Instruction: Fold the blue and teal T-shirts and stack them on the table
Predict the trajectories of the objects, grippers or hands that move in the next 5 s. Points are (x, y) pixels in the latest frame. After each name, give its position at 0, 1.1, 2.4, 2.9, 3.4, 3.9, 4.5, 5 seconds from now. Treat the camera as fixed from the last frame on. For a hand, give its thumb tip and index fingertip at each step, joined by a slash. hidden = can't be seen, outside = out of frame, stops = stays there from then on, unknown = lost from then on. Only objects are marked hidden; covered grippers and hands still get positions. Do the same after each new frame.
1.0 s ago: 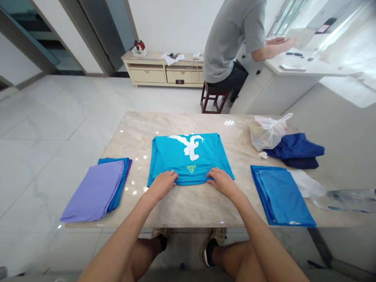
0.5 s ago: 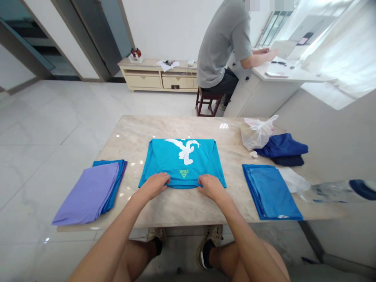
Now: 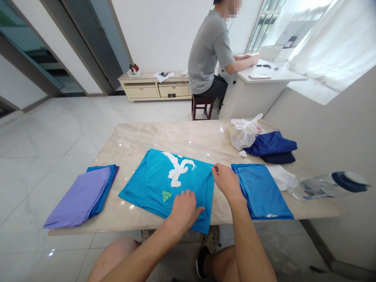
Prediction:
teal T-shirt with white print: (173, 186) (170, 183) (178, 190) (158, 187) (153, 189) (157, 188) (157, 185) (156, 182)
left hand: (202, 207)/(193, 198) (197, 209)/(200, 206) (202, 210)/(204, 215) (157, 206)/(151, 215) (127, 201)/(125, 209) (130, 199)/(130, 204) (142, 197)/(145, 182) (151, 187)/(149, 172)
right hand: (214, 167)/(213, 170) (218, 172)/(220, 173) (219, 165)/(221, 163) (185, 151)/(184, 148) (158, 152)/(157, 154) (156, 154)/(157, 154) (157, 182)/(159, 170) (167, 168)/(171, 157)

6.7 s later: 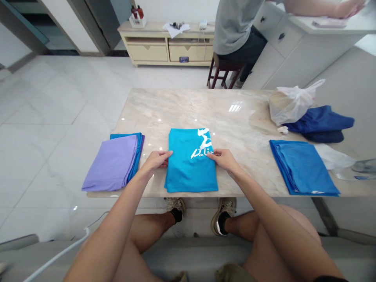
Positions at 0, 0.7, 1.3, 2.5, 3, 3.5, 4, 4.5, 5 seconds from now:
teal T-shirt with white print: (191, 160) (207, 140) (214, 140) (200, 165) (198, 163) (197, 162) (197, 168) (210, 172) (337, 178)
left hand: (178, 152)/(173, 157) (183, 132)/(177, 134) (186, 131)/(178, 132) (177, 149)/(175, 147) (196, 163)/(196, 149) (166, 142)/(165, 134) (162, 139)/(162, 136) (175, 143)/(173, 139) (236, 150)/(227, 146)
right hand: (204, 153)/(205, 154) (236, 130)/(233, 132) (247, 126)/(246, 127) (222, 145)/(220, 145) (199, 161)/(197, 147) (216, 147)/(214, 141) (205, 157)/(213, 157) (214, 163)/(218, 164) (353, 165)/(355, 162)

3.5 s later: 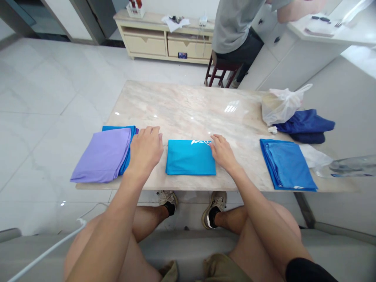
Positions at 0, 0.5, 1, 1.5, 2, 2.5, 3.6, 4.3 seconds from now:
teal T-shirt with white print: (190, 157) (191, 164) (202, 167) (310, 171) (291, 161) (291, 161) (299, 169) (299, 169)
left hand: (160, 135)/(160, 128) (156, 133)/(156, 130) (168, 136)/(167, 133) (227, 145)/(219, 141) (237, 147)/(227, 145) (240, 153)/(231, 150) outside/(171, 262) (195, 271)/(189, 250)
right hand: (209, 144)/(208, 137) (199, 153)/(206, 153) (207, 158)/(211, 159) (327, 161)/(330, 159) (318, 161)/(316, 168) (292, 155)/(294, 143) (246, 248)/(255, 221) (259, 252)/(270, 230)

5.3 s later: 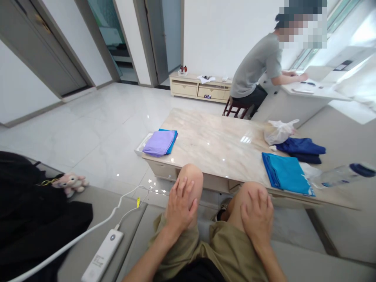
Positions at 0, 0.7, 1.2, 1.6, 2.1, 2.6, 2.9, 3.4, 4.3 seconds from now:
right hand: (244, 202)/(248, 189) (251, 206)/(255, 193) stops

